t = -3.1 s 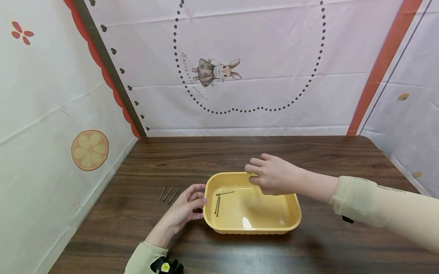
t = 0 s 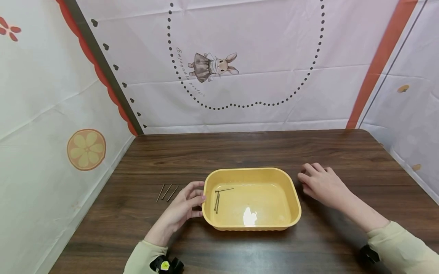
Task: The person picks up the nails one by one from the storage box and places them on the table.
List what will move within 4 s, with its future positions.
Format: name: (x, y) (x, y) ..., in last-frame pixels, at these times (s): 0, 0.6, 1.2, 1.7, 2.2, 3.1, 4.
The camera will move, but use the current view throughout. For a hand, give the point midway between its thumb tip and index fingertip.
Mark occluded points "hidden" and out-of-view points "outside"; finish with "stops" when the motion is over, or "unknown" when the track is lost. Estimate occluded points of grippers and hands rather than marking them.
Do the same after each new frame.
right hand: (301, 183) (303, 187) (304, 190) (305, 191) (305, 192) (307, 193) (309, 187)

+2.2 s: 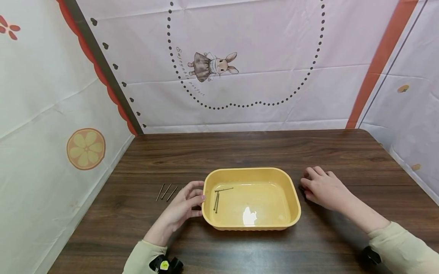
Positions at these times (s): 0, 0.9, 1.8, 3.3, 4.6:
right hand: (304, 191) (306, 193) (309, 187) (308, 170) (287, 155)

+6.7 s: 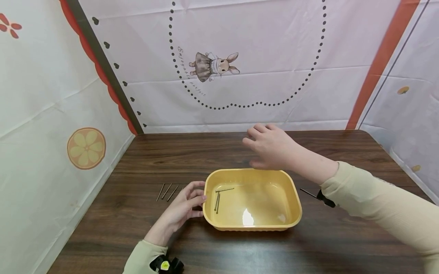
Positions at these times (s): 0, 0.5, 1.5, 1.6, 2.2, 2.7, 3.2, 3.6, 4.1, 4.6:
right hand: (248, 154) (238, 158) (226, 172) (225, 173) (219, 179) (218, 186) (219, 191) (221, 194) (220, 194) (217, 189)

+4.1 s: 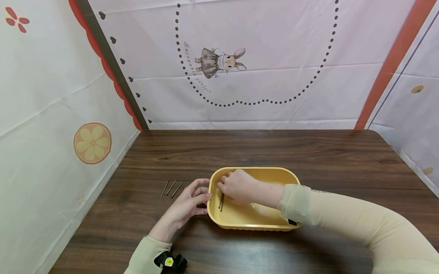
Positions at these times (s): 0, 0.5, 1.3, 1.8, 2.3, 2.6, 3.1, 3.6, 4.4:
dark metal nail: hidden hidden hidden hidden (234, 183) (239, 179) (245, 171) (255, 167) (280, 165)
right hand: (224, 192) (222, 187) (225, 190) (225, 188) (235, 180) (241, 177) (249, 170) (258, 166) (283, 165)

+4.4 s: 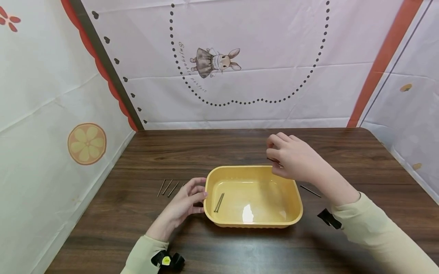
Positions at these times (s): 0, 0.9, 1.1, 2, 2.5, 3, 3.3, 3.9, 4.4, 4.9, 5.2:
dark metal nail: (273, 161) (304, 168) (306, 170) hidden hidden hidden hidden hidden hidden hidden hidden
right hand: (277, 163) (306, 170) (309, 173) (313, 186) stops

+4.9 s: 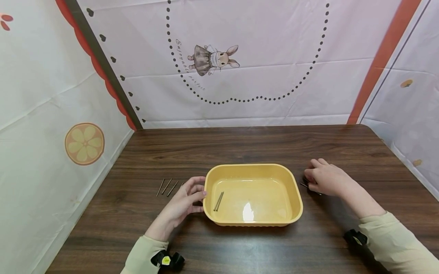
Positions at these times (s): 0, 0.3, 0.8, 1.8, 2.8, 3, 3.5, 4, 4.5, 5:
right hand: (312, 185) (311, 185) (311, 185) (306, 172) (296, 155) (292, 152) (278, 148) (263, 150) (243, 155) (230, 164)

